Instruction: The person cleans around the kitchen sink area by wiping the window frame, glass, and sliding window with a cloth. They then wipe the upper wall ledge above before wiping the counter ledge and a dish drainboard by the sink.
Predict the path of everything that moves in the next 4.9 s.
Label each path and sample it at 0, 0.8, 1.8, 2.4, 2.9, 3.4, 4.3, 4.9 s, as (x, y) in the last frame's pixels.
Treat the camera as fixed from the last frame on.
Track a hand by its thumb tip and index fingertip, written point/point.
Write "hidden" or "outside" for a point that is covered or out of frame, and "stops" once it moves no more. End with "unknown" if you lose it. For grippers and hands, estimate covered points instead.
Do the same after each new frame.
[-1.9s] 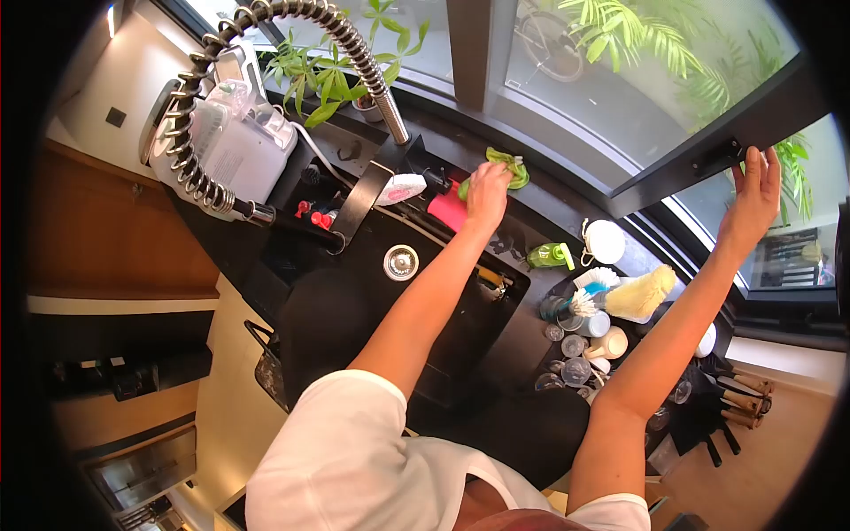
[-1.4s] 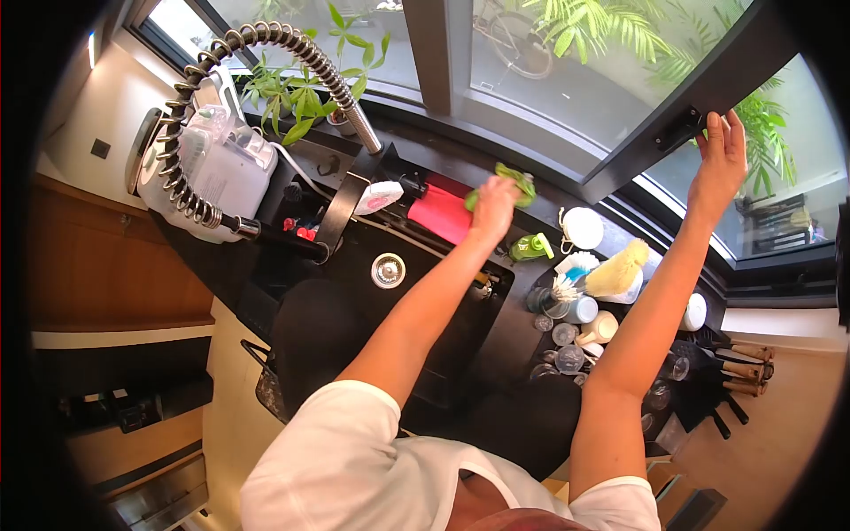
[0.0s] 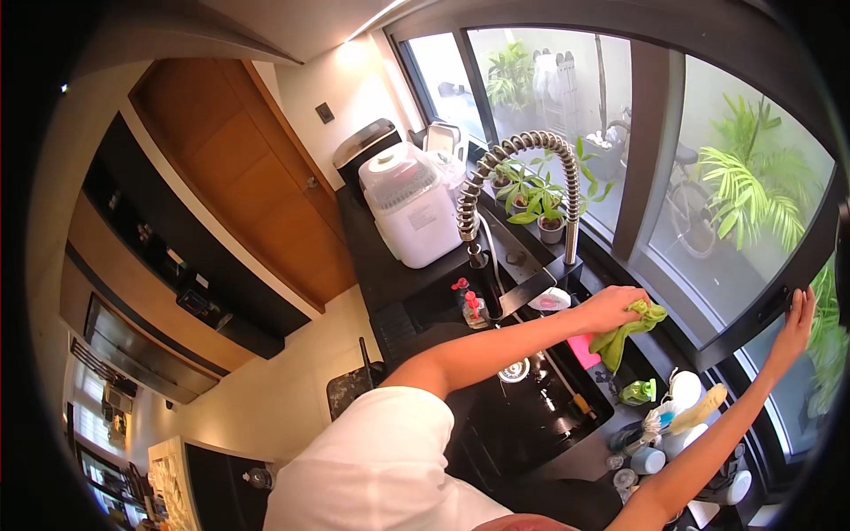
green cleaning cloth: (630, 329) (669, 346) hidden hidden hidden hidden hidden hidden
left hand: (640, 316)/(643, 305) (683, 313)/(680, 318) unknown

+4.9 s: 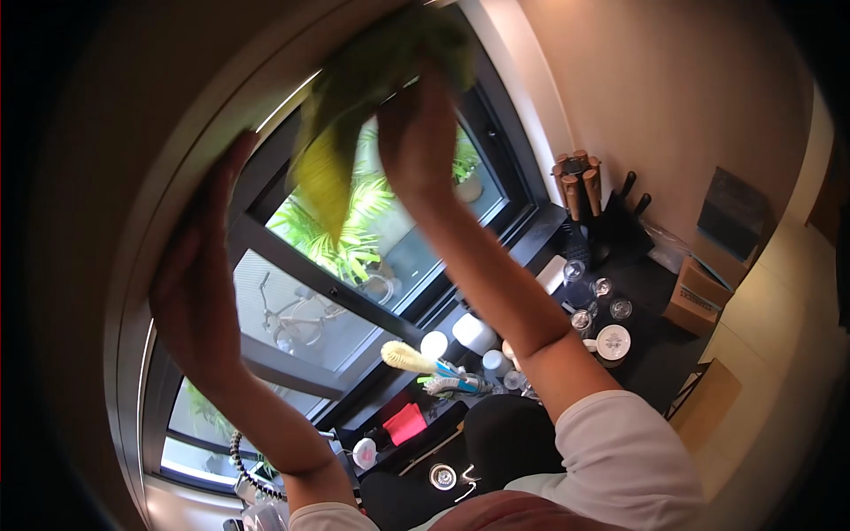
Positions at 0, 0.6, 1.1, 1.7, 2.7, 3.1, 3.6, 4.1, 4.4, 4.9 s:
green cleaning cloth: (353, 106) (197, 265) (230, 210) (246, 189) (264, 198) (159, 360) (156, 376) (186, 271) (170, 404) (189, 404)
left hand: (185, 251)/(208, 150) (146, 421)/(141, 333) (140, 453)/(137, 344) (148, 341)/(142, 285) (136, 404)/(129, 360) (136, 413)/(132, 385) (135, 434)/(127, 401) (135, 423)/(127, 385) (138, 448)/(128, 427) (182, 413)/(171, 375)
right hand: (432, 50)/(403, 34) (165, 310)/(169, 233) (187, 259)/(217, 195) (243, 155)/(216, 143) (205, 195)/(205, 145) (155, 377)/(143, 348) (146, 404)/(143, 348) (166, 254)/(166, 226) (149, 357)/(137, 365) (157, 408)/(171, 378)

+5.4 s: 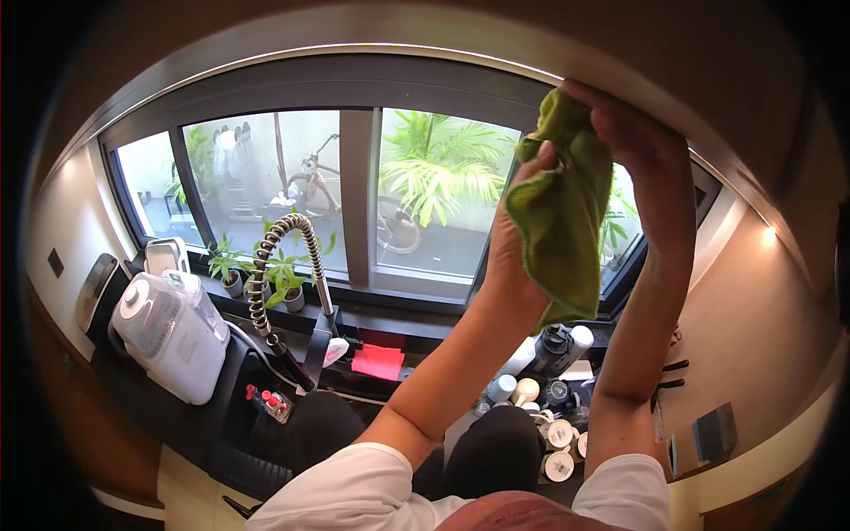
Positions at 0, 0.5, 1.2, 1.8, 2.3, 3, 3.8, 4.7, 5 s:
green cleaning cloth: (560, 206) (440, 203) (403, 99) (339, 91) (238, 113) (135, 120) (126, 132) (134, 158) (135, 164)
left hand: (527, 151)/(560, 130) (469, 177)/(458, 144) (392, 14)/(400, 1) (316, 29)/(322, 16) (198, 74)/(221, 43) (95, 116)/(105, 98) (87, 137)/(102, 120) (115, 127)/(134, 105) (117, 118)/(137, 93)
right hand: (608, 125)/(590, 99) (739, 218)/(791, 237) (749, 185)/(789, 203) (751, 184)/(787, 193) (648, 121)/(652, 53) (223, 69)/(220, 36) (232, 67)/(236, 30) (226, 68)/(228, 38) (232, 65)/(230, 45)

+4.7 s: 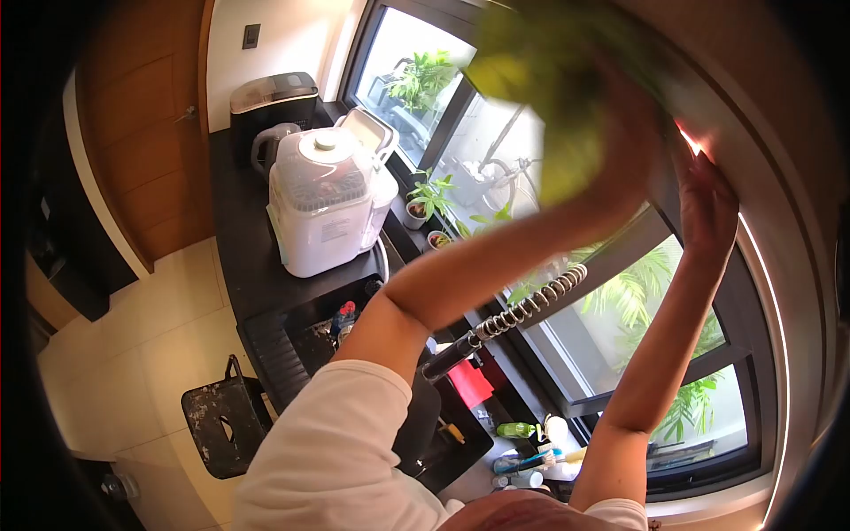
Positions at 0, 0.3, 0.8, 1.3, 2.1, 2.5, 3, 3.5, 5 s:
green cleaning cloth: (555, 90) (540, 91) (697, 184) (707, 235) (623, 142) (702, 280) (603, 120) (493, 62) (753, 359)
left hand: (585, 45)/(591, 42) (581, 34)/(597, 34) (714, 231)/(715, 182) (728, 248)/(720, 183) (619, 77)/(648, 80) (712, 158)/(740, 174) (617, 78)/(643, 86) (520, 8)/(550, 18) (782, 261)/(801, 280)
right hand: (706, 162)/(705, 120) (707, 162)/(712, 136) (715, 174)/(724, 159) (762, 253)/(762, 202) (775, 278)/(777, 221) (770, 276)/(766, 220) (774, 277)/(761, 215) (774, 282)/(765, 218) (785, 425)/(798, 366)

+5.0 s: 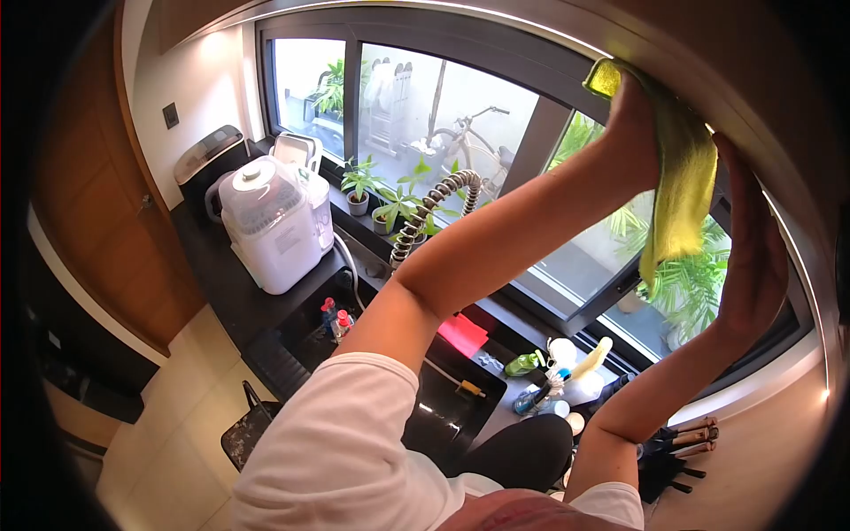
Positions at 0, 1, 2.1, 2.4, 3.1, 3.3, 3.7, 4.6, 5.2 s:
green cleaning cloth: (675, 166) (702, 249) (657, 294) (646, 326) (487, 367) (414, 352) (318, 362) (238, 346) (246, 388)
left hand: (624, 39)/(683, 54) (699, 131)/(711, 113) (706, 189)/(716, 165) (706, 225)/(715, 199) (510, 313)/(525, 299) (410, 314)/(426, 289) (282, 338)/(303, 324) (244, 348)/(239, 347) (248, 389)/(254, 388)
right hand: (772, 228)/(752, 154) (750, 222)/(754, 170) (761, 261)/(733, 158) (758, 262)/(738, 164) (688, 261)/(689, 193) (450, 377)/(435, 272) (336, 363)/(321, 343) (296, 414)/(293, 383) (290, 412)/(292, 385)

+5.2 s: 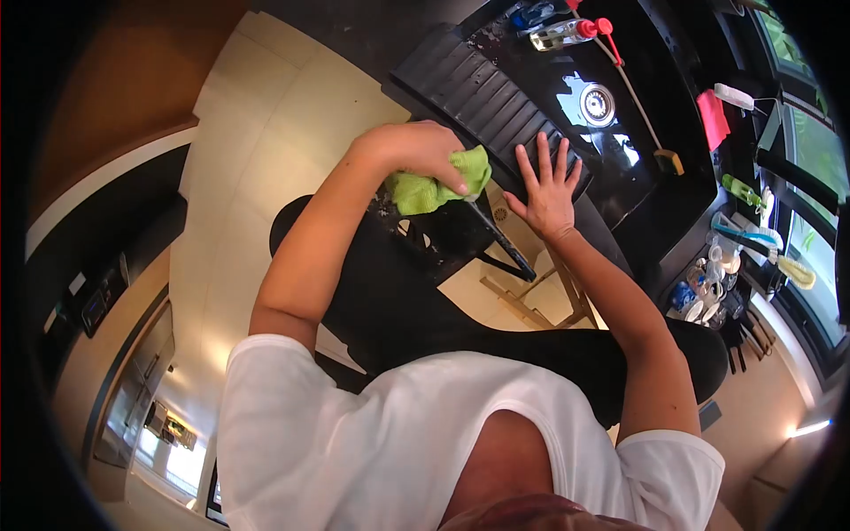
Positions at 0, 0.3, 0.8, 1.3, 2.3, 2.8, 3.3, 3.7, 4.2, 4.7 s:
green cleaning cloth: (442, 183) (455, 176) (490, 176) (492, 168) (492, 172) (494, 172) (492, 167) (494, 162) (490, 166) (417, 263)
left hand: (461, 193)/(453, 173) (476, 193)/(482, 174) (501, 176)/(491, 157) (486, 184)/(487, 159) (494, 172)/(484, 152) (495, 167)/(485, 150) (492, 163)/(485, 136) (494, 162)/(486, 140) (491, 168)/(485, 140) (407, 263)/(416, 237)

